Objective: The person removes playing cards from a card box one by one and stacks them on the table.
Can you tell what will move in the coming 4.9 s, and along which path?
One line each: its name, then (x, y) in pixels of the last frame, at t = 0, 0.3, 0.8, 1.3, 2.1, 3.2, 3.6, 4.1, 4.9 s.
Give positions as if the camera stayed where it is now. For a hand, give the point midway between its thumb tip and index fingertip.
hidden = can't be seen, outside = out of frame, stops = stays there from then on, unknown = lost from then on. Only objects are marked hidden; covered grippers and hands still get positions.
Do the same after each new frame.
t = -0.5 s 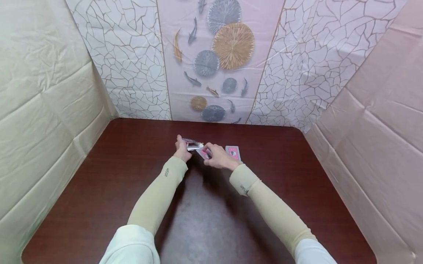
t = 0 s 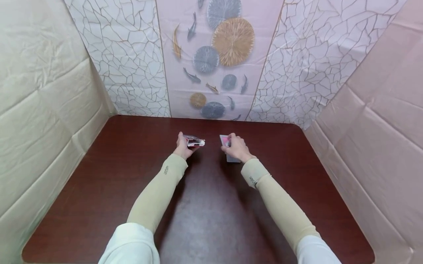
pink-backed playing card: (225, 141) (232, 144) (229, 147) (233, 152) (233, 152) (233, 152) (233, 152) hidden hidden
pink-backed playing card: hidden hidden hidden hidden hidden (200, 151) (207, 155) (235, 142) (234, 151)
left hand: (191, 134) (190, 134) (190, 135) (190, 135) (200, 133) (188, 137) (184, 139) (186, 136) (186, 135)
right hand: (229, 143) (236, 145) (234, 149) (228, 142) (202, 144) (204, 154) (210, 156) (234, 145) (235, 152)

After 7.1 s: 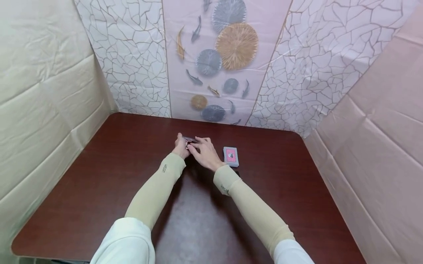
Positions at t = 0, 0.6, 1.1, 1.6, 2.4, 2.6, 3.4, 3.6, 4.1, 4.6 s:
pink-backed playing card: hidden (191, 147) (194, 144) (227, 143) (228, 152) stops
right hand: (194, 145) (192, 147) (201, 146) (231, 145) (230, 152) (217, 143) (195, 143) (195, 145) (192, 141) (193, 146)

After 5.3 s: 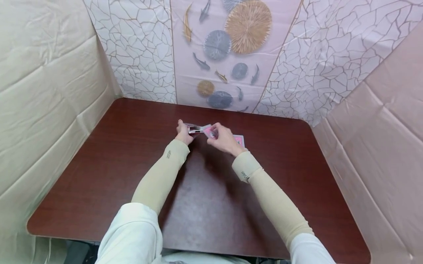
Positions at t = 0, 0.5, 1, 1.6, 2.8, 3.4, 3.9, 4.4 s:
pink-backed playing card: (209, 131) (240, 137) (237, 141) (238, 144) (238, 144) hidden hidden hidden
pink-backed playing card: hidden hidden hidden hidden (204, 133) (238, 134) (239, 139) (238, 139)
left hand: (187, 122) (192, 121) (192, 121) (199, 122) (193, 123) stops
right hand: (215, 135) (244, 139) (241, 143) (207, 130) (207, 139) (243, 137) (242, 142) (241, 143)

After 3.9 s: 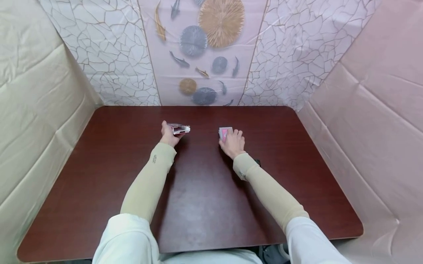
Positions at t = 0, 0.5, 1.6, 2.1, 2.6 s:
playing card box: (179, 129) (182, 129) (183, 121) (184, 121) (179, 128)
left hand: (175, 123) (176, 122) (183, 114) (184, 113) (182, 118)
right hand: (229, 137) (229, 137) (192, 123) (189, 127) (190, 133)

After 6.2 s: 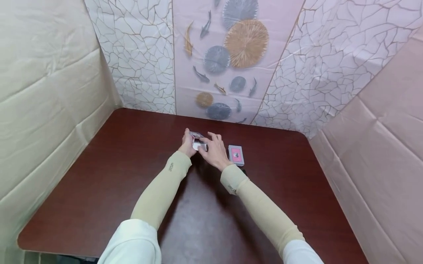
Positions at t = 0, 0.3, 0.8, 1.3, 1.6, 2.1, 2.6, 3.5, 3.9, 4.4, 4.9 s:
pink-backed playing card: hidden hidden hidden (201, 144) (201, 147) (214, 139) (238, 146) (235, 150) (239, 154) stops
left hand: (196, 131) (201, 130) (200, 132) (189, 131) (186, 133) (190, 133) (192, 133) (195, 135) (198, 132) (203, 134) (205, 133)
right hand: (204, 143) (205, 143) (204, 145) (201, 146) (204, 150) (219, 143) (241, 150) (237, 152) (214, 140) (210, 143) (207, 146)

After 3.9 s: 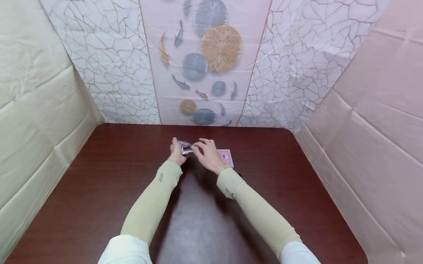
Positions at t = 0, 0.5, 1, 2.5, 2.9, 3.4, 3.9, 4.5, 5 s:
pink-backed playing card: hidden hidden hidden (187, 151) (204, 151) (222, 150) (222, 153) (223, 155) (225, 156)
left hand: (183, 139) (188, 140) (191, 139) (175, 140) (174, 139) (175, 138) (175, 138) (181, 136) (183, 136)
right hand: (198, 145) (195, 149) (193, 153) (194, 156) (208, 151) (226, 151) (225, 156) (213, 147) (194, 147)

